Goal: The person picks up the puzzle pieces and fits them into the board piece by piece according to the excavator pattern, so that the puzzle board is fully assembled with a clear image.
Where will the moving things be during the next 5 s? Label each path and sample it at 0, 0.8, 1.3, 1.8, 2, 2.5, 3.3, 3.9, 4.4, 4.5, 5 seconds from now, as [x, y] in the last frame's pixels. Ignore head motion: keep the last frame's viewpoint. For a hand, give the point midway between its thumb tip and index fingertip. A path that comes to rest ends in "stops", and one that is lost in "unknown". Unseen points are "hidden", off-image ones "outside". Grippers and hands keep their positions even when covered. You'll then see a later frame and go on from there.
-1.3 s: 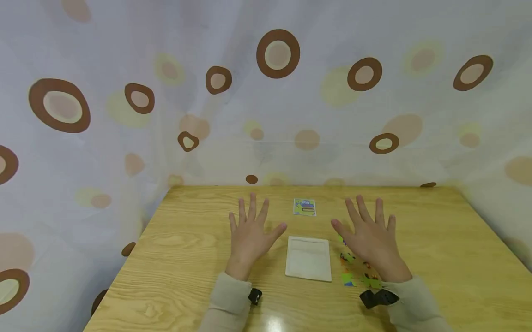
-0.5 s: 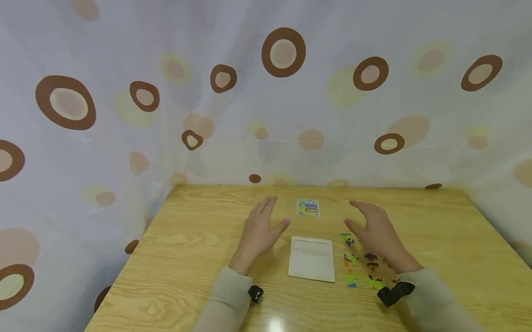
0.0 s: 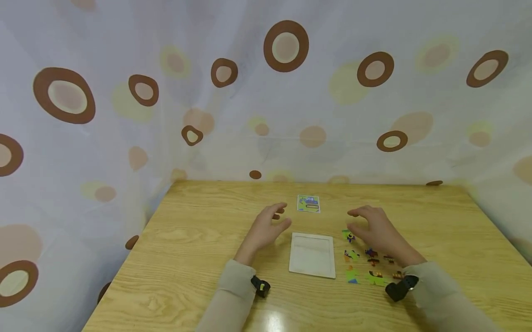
green corner puzzle piece with black circle: [349, 236] [349, 236] [350, 236] [349, 236] [350, 236] [348, 234] [323, 233] [306, 236] [299, 238] stops
left hand: [294, 210] [300, 223] [300, 233] [300, 237] [300, 236] [298, 235] stops
right hand: [350, 218] [351, 230] [351, 233] [350, 233] [350, 234] [349, 230] [327, 231] [310, 234] [302, 236] stops

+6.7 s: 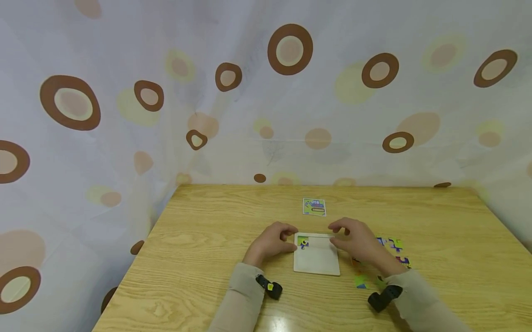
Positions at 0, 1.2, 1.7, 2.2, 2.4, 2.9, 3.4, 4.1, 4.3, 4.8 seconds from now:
puzzle piece with blue cab window: [381, 242] [381, 242] [376, 240] [377, 241] [376, 240] [366, 237] [348, 237] [323, 239] [319, 240] [315, 241]
right hand: [333, 231] [369, 232] [376, 236] [378, 239] [377, 237] [367, 235] [351, 234] [328, 238] [324, 238] [319, 240]

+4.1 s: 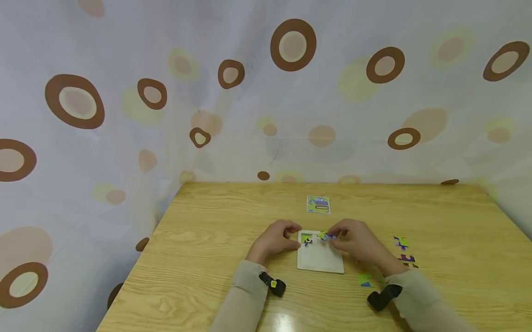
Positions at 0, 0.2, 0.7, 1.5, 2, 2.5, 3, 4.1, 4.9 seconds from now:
right hand: [332, 236] [328, 236] [323, 238] [323, 236] [339, 233] [359, 230] [381, 227] [400, 239] [402, 240]

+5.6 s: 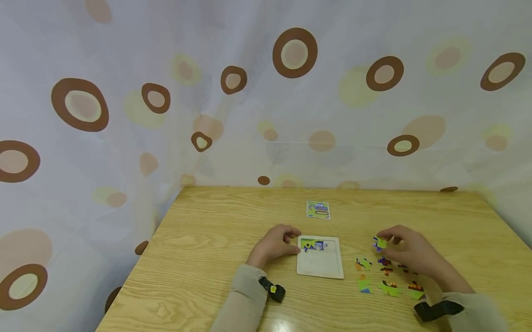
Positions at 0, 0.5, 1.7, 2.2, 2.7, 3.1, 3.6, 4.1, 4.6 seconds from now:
green and purple corner puzzle piece: [380, 243] [364, 244] [332, 246] stops
right hand: [379, 239] [364, 240] [335, 243] [333, 244] [332, 245] [336, 242] [348, 242] [361, 249] [361, 255]

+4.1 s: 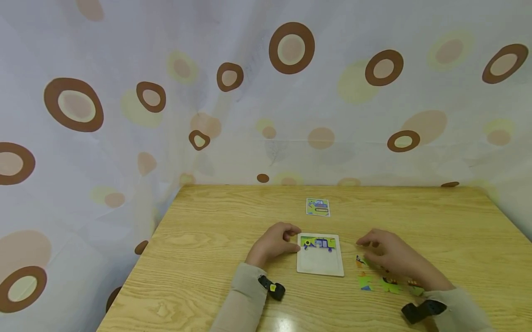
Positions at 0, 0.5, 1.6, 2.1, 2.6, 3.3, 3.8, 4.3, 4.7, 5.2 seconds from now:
green and orange puzzle piece: [362, 262] [363, 260] [355, 252] [342, 248] [325, 250] [311, 251] stops
right hand: [361, 246] [361, 252] [356, 249] [343, 246] [326, 246] [314, 249] stops

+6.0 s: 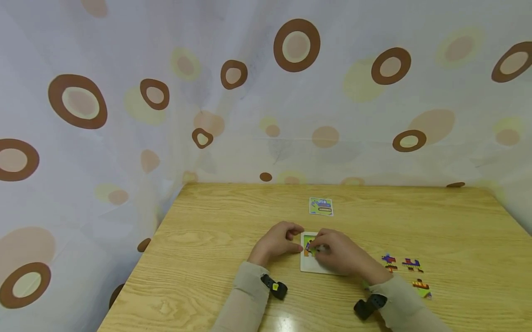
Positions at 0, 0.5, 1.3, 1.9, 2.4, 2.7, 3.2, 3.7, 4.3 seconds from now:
purple and red puzzle piece: [390, 262] [390, 262] [390, 262] [390, 262] [390, 263] [389, 263] [380, 258] [357, 254] [336, 252]
right hand: [317, 248] [329, 245] [362, 245] [381, 252] [386, 259] [386, 259] [380, 254] [358, 251] [337, 249]

